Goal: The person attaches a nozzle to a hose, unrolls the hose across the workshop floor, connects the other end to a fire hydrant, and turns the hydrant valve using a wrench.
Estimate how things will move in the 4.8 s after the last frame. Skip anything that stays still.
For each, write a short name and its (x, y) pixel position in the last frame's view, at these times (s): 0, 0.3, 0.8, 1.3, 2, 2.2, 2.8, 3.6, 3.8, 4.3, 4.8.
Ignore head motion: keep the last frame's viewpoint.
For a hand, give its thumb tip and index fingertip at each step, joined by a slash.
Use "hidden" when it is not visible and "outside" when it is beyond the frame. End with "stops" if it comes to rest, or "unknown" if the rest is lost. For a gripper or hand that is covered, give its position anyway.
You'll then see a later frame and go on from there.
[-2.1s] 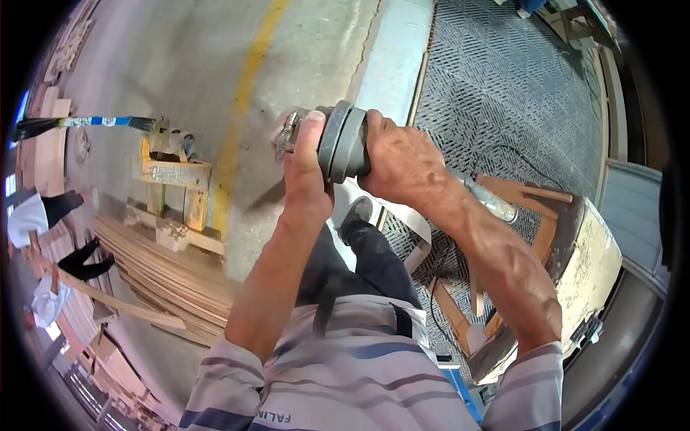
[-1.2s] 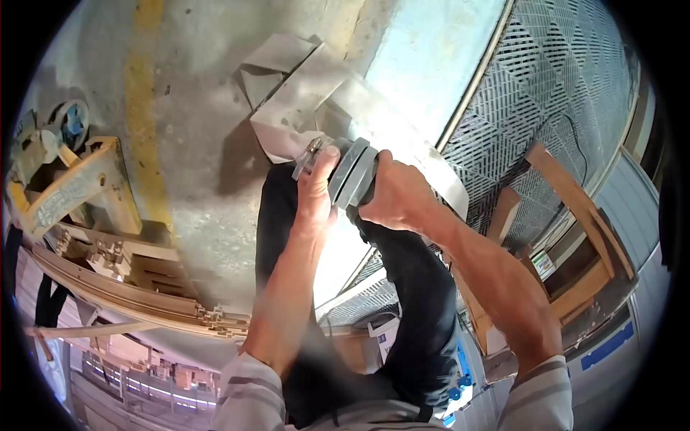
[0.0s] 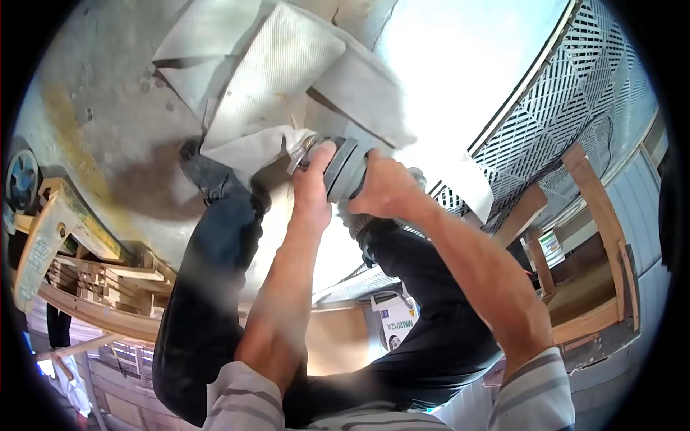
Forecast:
grey metal hose nozzle: (361, 176) (368, 177) (427, 202) (429, 196) outside hidden hidden hidden hidden hidden hidden
flat white fire hose: (280, 75) (278, 73) (278, 82) (274, 88) hidden hidden hidden hidden hidden hidden hidden
left hand: (328, 146)/(330, 144) (339, 151)/(337, 145) (326, 151)/(330, 147) (337, 158)/(334, 153) unknown
right hand: (357, 201)/(377, 168) (368, 204)/(380, 163) (378, 185)/(380, 171) (379, 190)/(382, 169) outside/(484, 409) unknown

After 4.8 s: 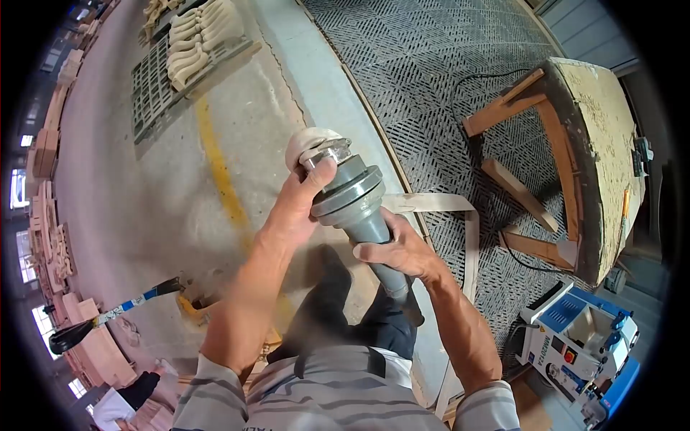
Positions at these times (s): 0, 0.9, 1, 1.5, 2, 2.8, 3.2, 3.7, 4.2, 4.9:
grey metal hose nozzle: (372, 232) (370, 223) (369, 222) (372, 223) (387, 233) (386, 224) (390, 214) (388, 211) (381, 209) (377, 214)
flat white fire hose: (437, 203) (410, 185) (406, 182) (382, 183) (340, 194) (335, 207) (335, 214) stops
left hand: (328, 161)/(339, 150) (306, 179)/(329, 164) (309, 178)/(332, 164) (325, 195)/(331, 191) (335, 212)/(343, 215) (362, 242)/(358, 228) (375, 243)/(367, 231) (379, 238)/(367, 234) (378, 233)/(365, 228) (363, 238)/(357, 230)
right hand: (360, 253)/(356, 220) (354, 242)/(360, 210) (358, 241)/(368, 210) (375, 237)/(380, 207) (372, 239)/(374, 222) (385, 227)/(380, 224) (380, 223)/(376, 220) (378, 225)/(377, 223) (378, 225)/(376, 224) (386, 203)/(382, 201)

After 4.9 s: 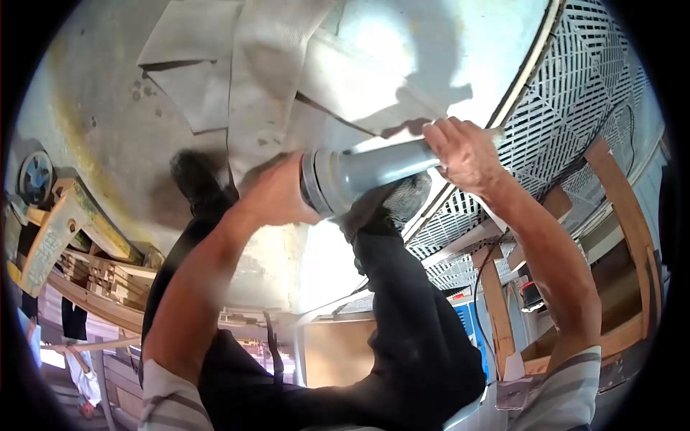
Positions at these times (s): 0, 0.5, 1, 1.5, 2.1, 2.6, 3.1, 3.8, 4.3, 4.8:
grey metal hose nozzle: (397, 163) (393, 159) (386, 170) (353, 153) (367, 165) hidden hidden hidden hidden hidden
flat white fire hose: (270, 70) (263, 96) (264, 96) (265, 85) (274, 47) hidden hidden hidden hidden hidden
left hand: (317, 216)/(312, 158) (325, 213)/(307, 162) (319, 203)/(299, 159) (290, 186)/(270, 146) (282, 209)/(263, 153) unknown
right hand: (435, 146)/(431, 137) (434, 143)/(417, 121) (429, 165)/(424, 149) (401, 145)/(396, 130) (418, 161)/(412, 148) unknown

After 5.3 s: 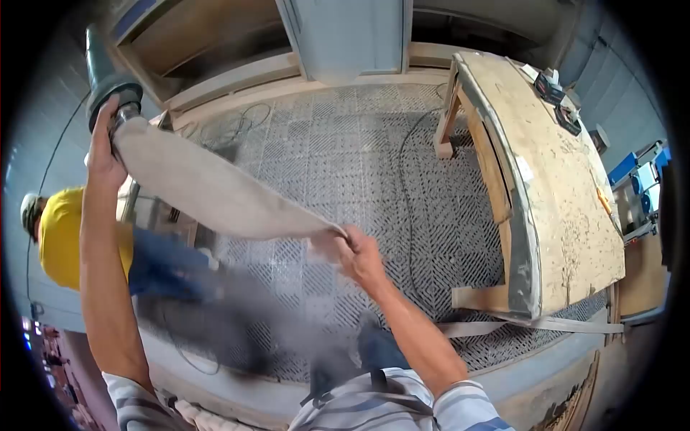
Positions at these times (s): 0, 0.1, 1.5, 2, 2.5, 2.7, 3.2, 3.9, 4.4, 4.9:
grey metal hose nozzle: (101, 65) (110, 57) (276, 78) (303, 121) (304, 118) (304, 118) hidden hidden hidden hidden
flat white fire hose: (307, 226) (274, 179) (302, 104) (341, 165) (383, 233) stops
left hand: (112, 102)/(127, 99) (138, 103)/(131, 82) (288, 92)/(289, 95) (309, 132)/(310, 138) (276, 122)/(272, 123) (284, 111)/(280, 112) (318, 122)/(319, 123) (508, 292)/(521, 294) (531, 315)/(549, 307) (593, 330)/(591, 327)
right hand: (336, 242)/(333, 236) (288, 186)/(290, 187) (305, 115)/(313, 112) (315, 178)/(319, 181) (295, 166)/(297, 174) (283, 163)/(284, 171) (269, 210)/(272, 215) (401, 347)/(398, 348) (515, 402)/(510, 402) (557, 406)/(552, 407)

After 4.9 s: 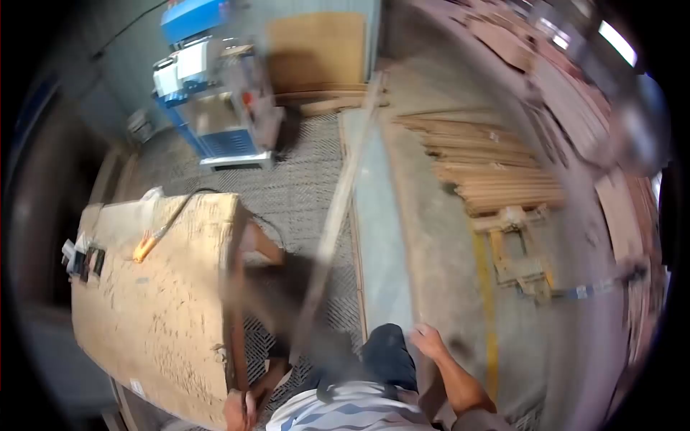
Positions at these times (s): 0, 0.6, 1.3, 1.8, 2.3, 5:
left hand: (254, 398)/(252, 395) (321, 261)/(311, 262) (350, 84)/(344, 86) (390, 45)/(384, 46) (449, 34)/(449, 35) (429, 1)/(428, 2)
right hand: (412, 333)/(412, 333) (436, 168)/(438, 172) (441, 94)/(442, 99) (450, 74)/(451, 81) (459, 89)/(458, 92) (426, 11)/(426, 13)

